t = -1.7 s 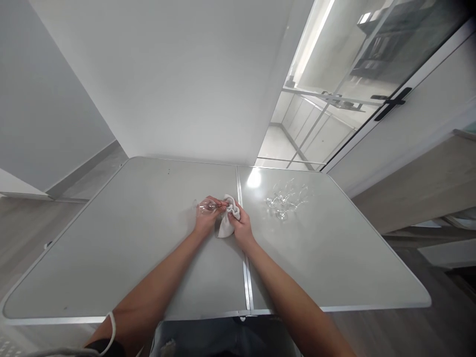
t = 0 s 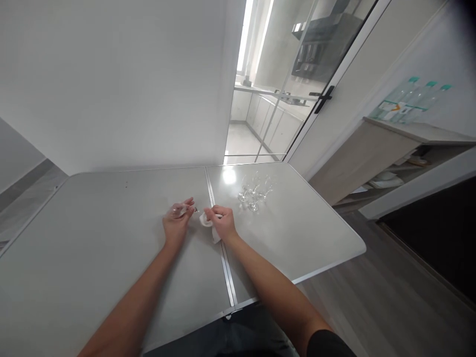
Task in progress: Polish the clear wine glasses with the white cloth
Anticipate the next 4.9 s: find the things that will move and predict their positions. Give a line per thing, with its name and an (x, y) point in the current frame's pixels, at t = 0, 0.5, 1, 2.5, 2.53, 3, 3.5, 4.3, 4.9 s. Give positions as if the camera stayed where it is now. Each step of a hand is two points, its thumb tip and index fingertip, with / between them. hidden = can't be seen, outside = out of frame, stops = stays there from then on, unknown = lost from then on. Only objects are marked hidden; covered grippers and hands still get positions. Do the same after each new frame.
white cloth: (210, 223) (206, 222) (276, 234) (272, 223) (272, 223) (225, 233) (220, 231) stops
clear wine glass: (179, 211) (190, 216) (295, 213) (267, 200) stops
left hand: (194, 209)/(190, 209) (205, 218)/(202, 214) (199, 215)/(198, 211) (198, 212)/(199, 211) (198, 212)/(199, 211) (197, 214)/(201, 212) stops
right hand: (209, 211)/(208, 222) (204, 219)/(201, 215) (276, 209)/(274, 206) (270, 217)/(267, 220) (268, 217)/(265, 220) (223, 206)/(217, 214) (215, 208)/(214, 219) stops

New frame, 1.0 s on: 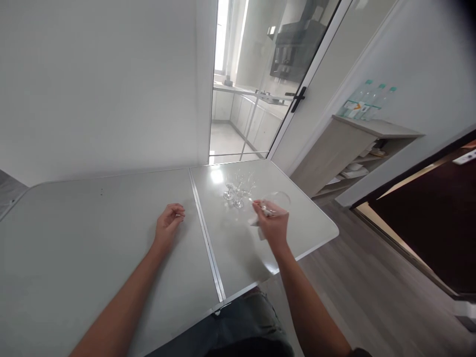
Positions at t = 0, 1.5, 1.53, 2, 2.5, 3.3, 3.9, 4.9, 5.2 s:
white cloth: (259, 228) (256, 218) (256, 218) (210, 232) (206, 231) (206, 231) (206, 232) (231, 227) (260, 225)
clear wine glass: (276, 206) (250, 197) stops
left hand: (183, 218)/(182, 213) (182, 215)/(184, 214) (182, 215)/(184, 213) (181, 217)/(186, 214) (182, 216)/(187, 216) (182, 216)/(187, 217) (182, 217)/(187, 217) (196, 213)/(201, 213) (239, 209)/(235, 204)
right hand: (257, 205)/(255, 202) (254, 212)/(251, 216) (252, 212)/(249, 216) (207, 206)/(202, 215) (199, 209)/(199, 220) (198, 209)/(199, 221) (199, 209)/(199, 220) (227, 209)/(230, 220) (257, 208)/(260, 203)

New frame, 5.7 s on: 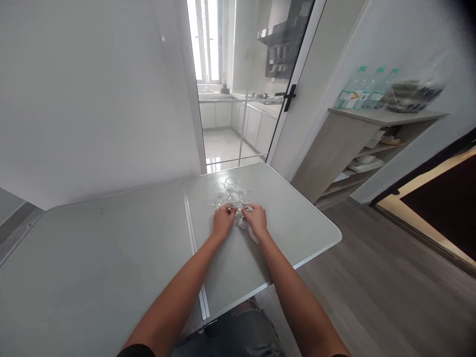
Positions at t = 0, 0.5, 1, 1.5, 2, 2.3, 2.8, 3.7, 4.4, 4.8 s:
white cloth: (246, 224) (221, 240) (142, 243) (140, 245) (178, 240) (244, 224) (243, 214) (136, 270) (195, 247) (232, 211)
clear wine glass: (246, 200) (220, 209) (133, 218) (126, 221) (122, 227) stops
clear wine glass: (225, 201) (169, 213) (98, 229) (101, 227) (100, 231) stops
clear wine glass: (230, 186) (230, 186) (230, 186) (230, 186) (230, 186) (230, 186) (221, 195) (82, 255) (87, 257) (87, 257)
clear wine glass: (246, 190) (246, 190) (246, 190) (246, 190) (246, 190) (246, 190) (242, 193) (127, 238) (119, 245) (119, 245)
left hand: (236, 209)/(235, 207) (175, 217)/(176, 216) (105, 233)/(109, 233) (113, 233)/(116, 233) (130, 234)/(132, 234) (212, 212)/(209, 211) (223, 201)/(223, 201) (95, 262)/(104, 260) (104, 272)/(104, 285) (119, 277)/(115, 295)
right hand: (244, 210)/(244, 210) (219, 221)/(217, 220) (134, 229)/(136, 228) (132, 230)/(134, 231) (172, 224)/(173, 224) (242, 209)/(244, 208) (240, 199)/(241, 195) (125, 251)/(125, 251) (190, 229)/(193, 228) (228, 200)/(236, 194)

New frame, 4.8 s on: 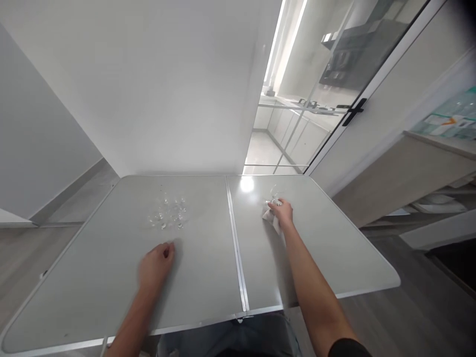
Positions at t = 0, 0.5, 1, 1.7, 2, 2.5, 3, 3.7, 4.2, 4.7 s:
white cloth: (271, 215) (237, 225) (202, 233) (236, 236) (238, 239) (253, 217) (257, 213) (255, 213) (247, 214) (246, 220)
clear wine glass: (276, 196) (241, 199) (199, 207) (195, 211) (195, 211) (195, 211) (195, 211) (195, 211) (234, 221) (236, 235)
left hand: (173, 246)/(168, 260) (172, 248)/(170, 260) (172, 248)/(171, 260) (231, 227)/(229, 226) (227, 223)/(226, 224) (223, 222)/(221, 219) (210, 225)/(198, 219) (204, 216)/(195, 212) (228, 228)/(224, 217) (233, 241)/(232, 232)
right hand: (270, 204)/(277, 200) (234, 205)/(235, 207) (193, 218)/(196, 224) (237, 214)/(228, 216) (241, 230)/(236, 224) (260, 209)/(255, 208) (268, 206)/(264, 202) (267, 205)/(263, 202) (249, 216)/(246, 212) unknown

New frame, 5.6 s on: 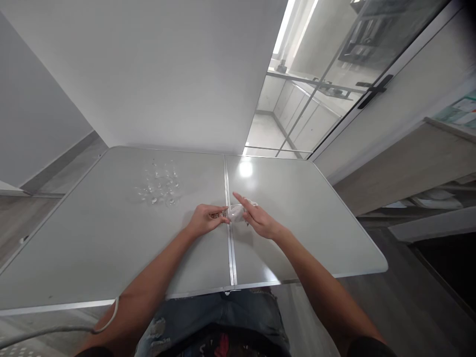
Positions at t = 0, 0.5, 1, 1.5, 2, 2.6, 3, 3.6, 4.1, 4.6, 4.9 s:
white cloth: (238, 212) (238, 213) (238, 211) (240, 211) (246, 211) (241, 216) (261, 192) (241, 192) (233, 206) (228, 186) (218, 191)
clear wine glass: (234, 213) (235, 213) (234, 211) (234, 211) (238, 212) (235, 213) (230, 197) (231, 200) (234, 200) (231, 199) (229, 200)
left hand: (229, 219)/(228, 209) (230, 219)/(228, 209) (229, 218)/(228, 207) (229, 218)/(229, 208) (228, 220)/(227, 217) (230, 221)/(231, 212) (223, 205)/(225, 201) (224, 206)/(224, 214) (227, 212)/(227, 214) (225, 208)/(225, 214) (229, 212)/(228, 215)
right hand: (243, 213)/(235, 196) (245, 210)/(235, 197) (245, 206)/(235, 191) (246, 205)/(238, 190) (248, 225)/(230, 216) (247, 208)/(239, 191) (262, 199)/(265, 181) (223, 215)/(226, 194) (249, 182)/(232, 187) (217, 210)/(217, 197) (228, 192)/(224, 200)

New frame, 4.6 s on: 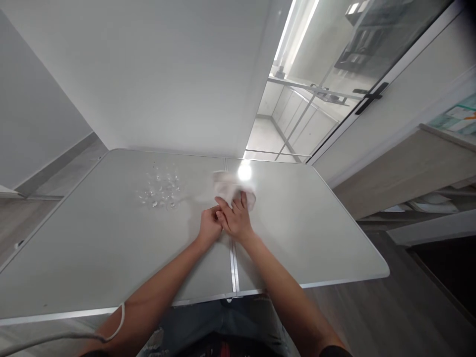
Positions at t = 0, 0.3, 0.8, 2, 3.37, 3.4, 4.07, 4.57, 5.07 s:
white cloth: (231, 189) (221, 195) (231, 198) (224, 220) (217, 226) (217, 224) (217, 224) (220, 225) hidden
clear wine glass: (234, 203) (232, 204) (231, 203) (218, 197) stops
left hand: (227, 212)/(227, 218) (231, 215)/(230, 219) (226, 208)/(226, 215) (212, 199)/(216, 189) (209, 200)/(214, 188) (210, 200)/(214, 187) (209, 200)/(214, 188) stops
right hand: (220, 214)/(219, 201) (231, 196)/(227, 204) (239, 200)/(232, 183) (225, 206)/(220, 211) (222, 205)/(216, 202) (222, 205)/(218, 199) (219, 208)/(220, 213) (221, 208)/(220, 214) unknown

